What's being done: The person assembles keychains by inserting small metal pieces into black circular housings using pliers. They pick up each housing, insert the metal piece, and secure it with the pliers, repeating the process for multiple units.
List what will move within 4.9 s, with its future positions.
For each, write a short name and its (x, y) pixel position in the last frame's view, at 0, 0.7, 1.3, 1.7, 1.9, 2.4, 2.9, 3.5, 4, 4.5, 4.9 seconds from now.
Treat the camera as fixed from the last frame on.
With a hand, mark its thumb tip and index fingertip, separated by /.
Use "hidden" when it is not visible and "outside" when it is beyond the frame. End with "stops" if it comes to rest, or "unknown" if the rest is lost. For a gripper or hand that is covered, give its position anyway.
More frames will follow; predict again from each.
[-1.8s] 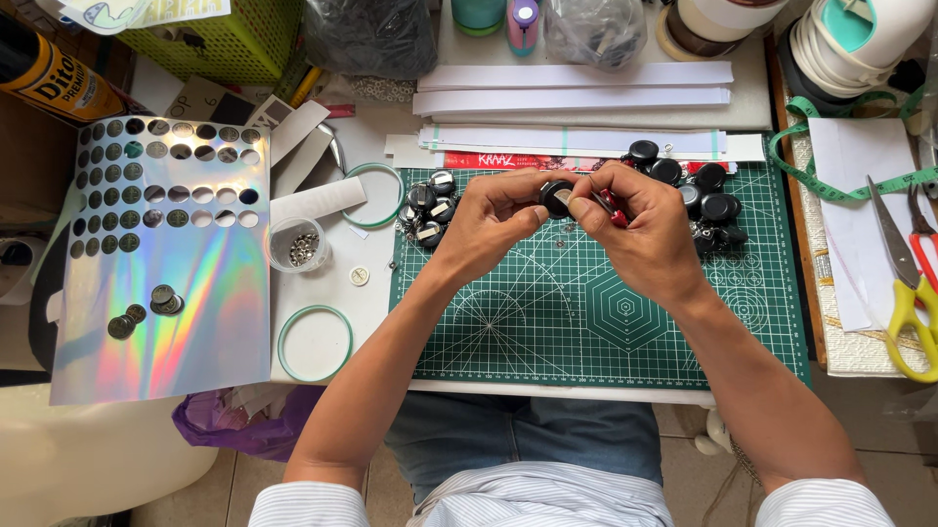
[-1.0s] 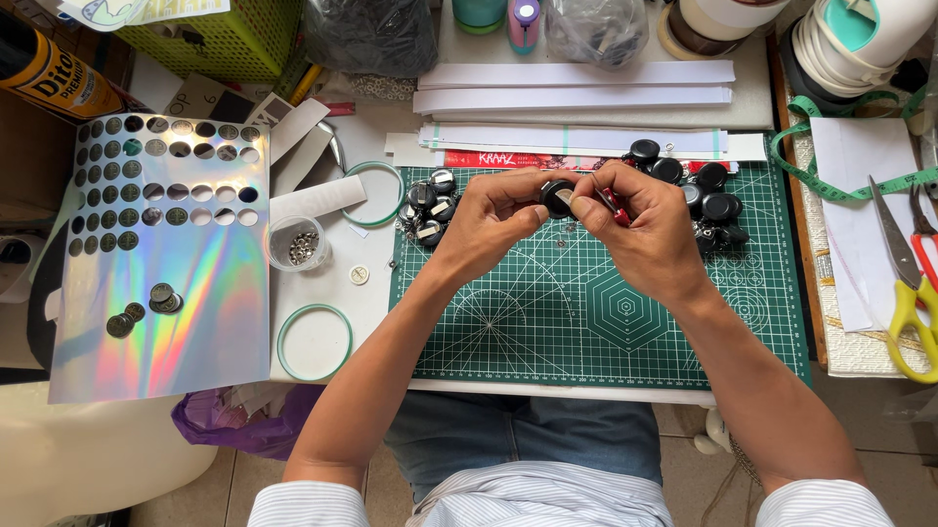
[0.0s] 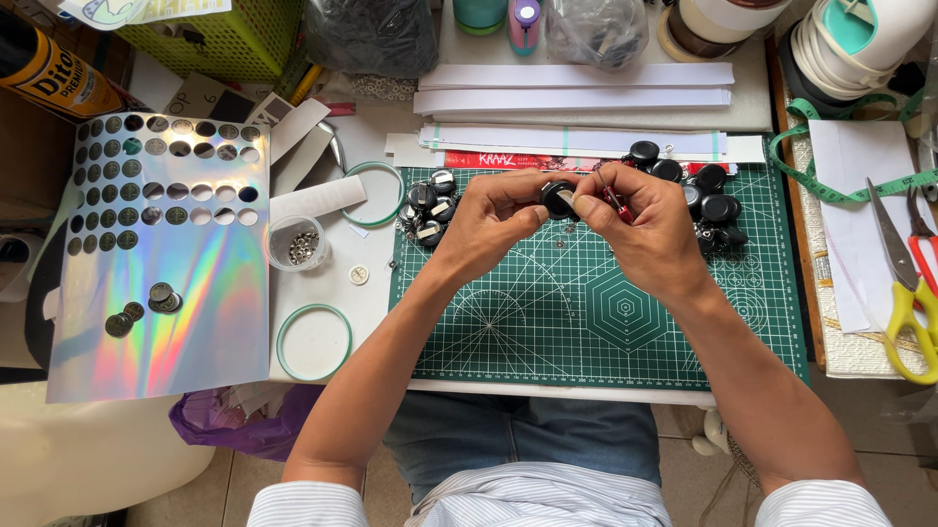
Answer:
small red-handled snips: (616, 201) (617, 196) (617, 192) (617, 190) (618, 188) (618, 185) (616, 182) (628, 183) (614, 203) (627, 195) (630, 194)
small round white sticker: (567, 196) (568, 197) (570, 196) (570, 196) (571, 195) (572, 195) (572, 194) (571, 178) (562, 178) (575, 175) (575, 177)
left hand: (544, 218)/(575, 183) (547, 216)/(577, 185) (547, 216)/(576, 184) (545, 214)/(576, 183) (545, 215)/(575, 183) (544, 214)/(577, 183) (544, 212)/(572, 182) (549, 199)/(571, 165) (547, 188)/(568, 160) (557, 196)/(574, 164) (558, 199)/(573, 166)
right hand: (579, 201)/(576, 206) (581, 200)/(580, 211) (583, 199)/(580, 208) (583, 196)/(581, 209) (585, 193)/(582, 209) (587, 190)/(583, 209) (588, 189)/(584, 204) (585, 183)/(584, 177) (571, 188)/(579, 176) (589, 176)/(590, 173) (590, 176)/(589, 176)

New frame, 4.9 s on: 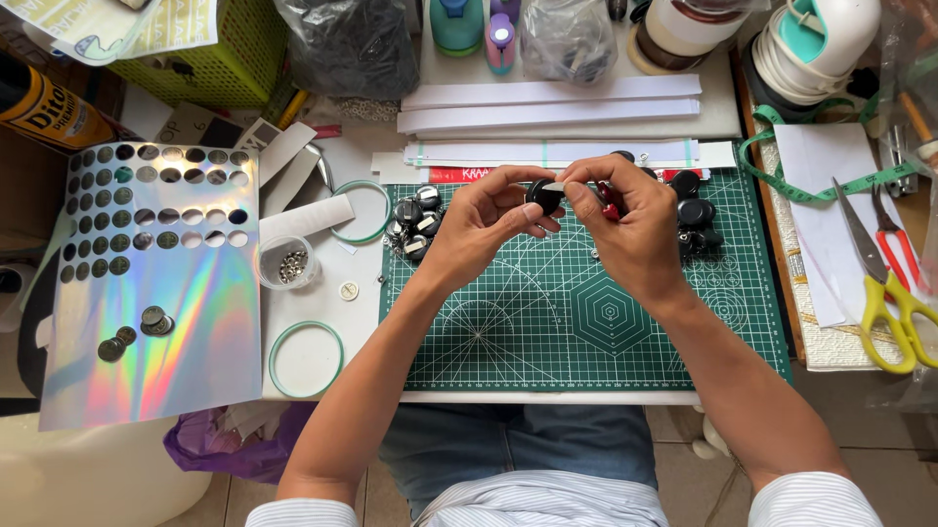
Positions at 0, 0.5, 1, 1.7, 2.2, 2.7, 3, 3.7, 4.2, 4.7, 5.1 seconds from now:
left hand: (539, 208)/(552, 176) (542, 214)/(553, 178) (543, 214)/(554, 178) (544, 214)/(555, 178) (544, 214)/(555, 179) (542, 213)/(553, 177) (541, 213)/(551, 178) (538, 208)/(543, 173) (538, 206)/(542, 171) (538, 207)/(543, 170) (537, 204)/(538, 162)
right hand: (568, 185)/(567, 185) (571, 186)/(570, 187) (572, 187)/(571, 188) (575, 187)/(572, 188) (575, 186)/(571, 188) (575, 185)/(572, 185) (576, 183)/(573, 186) (576, 186)/(574, 190) (575, 189)/(576, 192) (573, 196)/(573, 195) (569, 203)/(570, 206)

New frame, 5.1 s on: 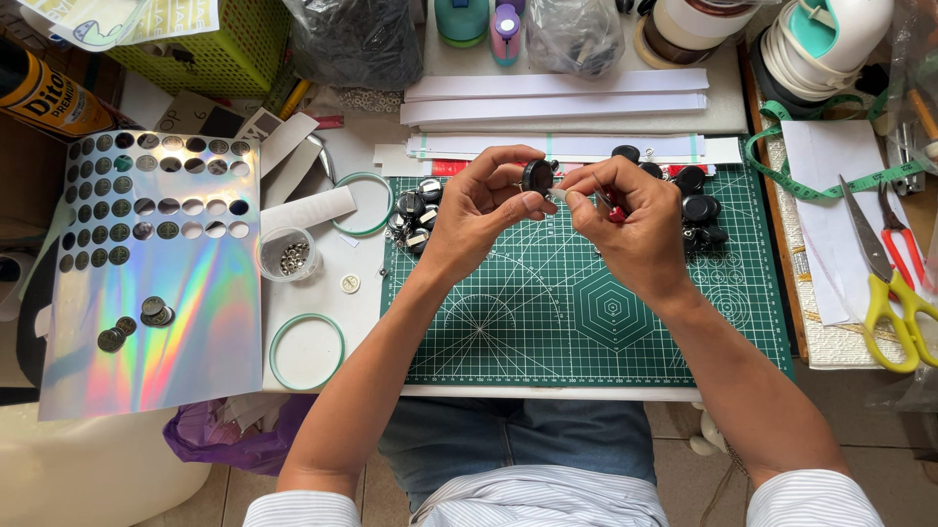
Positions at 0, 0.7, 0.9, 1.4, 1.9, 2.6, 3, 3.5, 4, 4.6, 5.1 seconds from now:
black round badge reel: (538, 177) (494, 175) (482, 179) (576, 290) (663, 205) hidden hidden hidden hidden hidden hidden
small red-handled snips: (611, 205) (676, 157) (754, 130) (796, 117) (799, 103) (746, 102) (737, 115) (729, 128) (721, 139) (725, 143) (722, 128)
small round white sticker: (560, 192) (659, 134) (676, 123) (723, 94) (774, 63) (679, 114) (514, 204) (352, 293) (348, 291) (350, 287) (342, 290)
left hand: (539, 200)/(541, 157) (497, 171)/(500, 152) (489, 175)/(493, 162) (584, 269)/(588, 281) (682, 214)/(678, 187) (675, 116)/(669, 104) (623, 152)/(621, 141) (343, 302)/(335, 294) (340, 290)/(336, 283) (340, 297)/(343, 285) (339, 305)/(346, 283)
right hand: (572, 199)/(573, 201) (681, 126)/(665, 147) (778, 86)/(761, 118) (840, 64)/(795, 101) (800, 60)/(775, 71) (699, 107)/(690, 119) (713, 94)/(691, 113) (705, 98)/(670, 113) (712, 95)/(683, 118) (718, 97)/(689, 117) (722, 95)/(684, 120)

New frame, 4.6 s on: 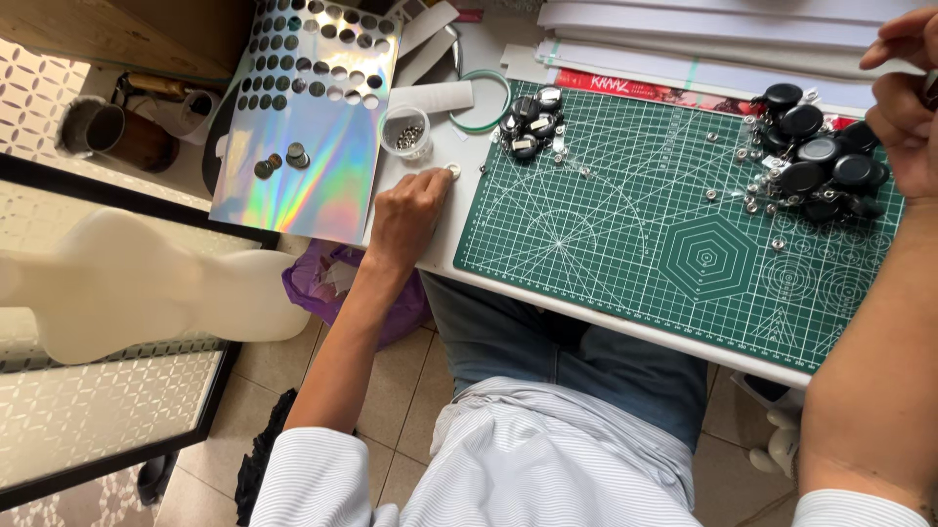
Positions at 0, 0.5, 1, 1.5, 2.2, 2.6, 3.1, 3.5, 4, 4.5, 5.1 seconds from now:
small red-handled snips: (931, 91) (933, 64) (936, 32) (924, 39) (908, 39) outside outside outside outside (936, 24) (875, 42)
small round white sticker: (453, 171) (443, 174) (433, 177) stops
black round badge reel: hidden hidden hidden hidden hidden hidden hidden hidden hidden (670, 125) (672, 94)
left hand: (442, 179)/(448, 168) (440, 186)/(451, 168) (450, 215)/(447, 183) (457, 197)/(447, 174) (437, 184)/(433, 174) (444, 184)/(446, 170) (526, 189)/(516, 191) (542, 106)/(540, 82) (585, 91)/(586, 72) (647, 100)/(694, 102) (664, 52)/(705, 91)
right hand: outside/(892, 51) outside/(882, 53) (897, 30)/(846, 53) (894, 26)/(859, 47) (875, 22)/(844, 48) (905, 26)/(890, 44) outside/(899, 28) (924, 6)/(880, 31) (906, 16)/(852, 38) (877, 22)/(833, 41) (828, 32)/(792, 50)

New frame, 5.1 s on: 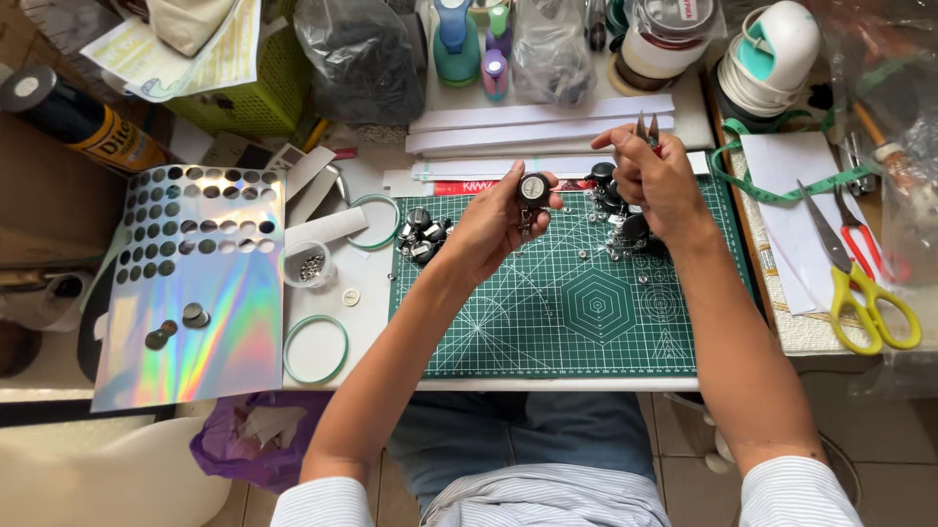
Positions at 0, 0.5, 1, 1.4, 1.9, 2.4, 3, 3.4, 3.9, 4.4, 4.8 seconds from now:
small red-handled snips: (648, 135) (630, 146) (616, 153) (611, 155) (590, 168) (582, 172) (571, 182) (563, 182) stops
black round badge reel: (533, 189) (508, 182) (505, 176) (512, 175) (521, 177) stops
left hand: (517, 162)/(556, 182) (489, 159)/(523, 165) (521, 183)/(529, 154) (515, 174)/(527, 151) (510, 169)/(529, 157) (512, 178)/(528, 156) (510, 174)/(523, 150) stops
right hand: (618, 134)/(601, 146) (599, 150)/(586, 161) (585, 156)/(573, 168) (582, 160)/(570, 171) (591, 151)/(557, 167) (577, 158)/(556, 161) (554, 194)/(549, 149) (548, 197)/(544, 149) (544, 200)/(536, 161) stops

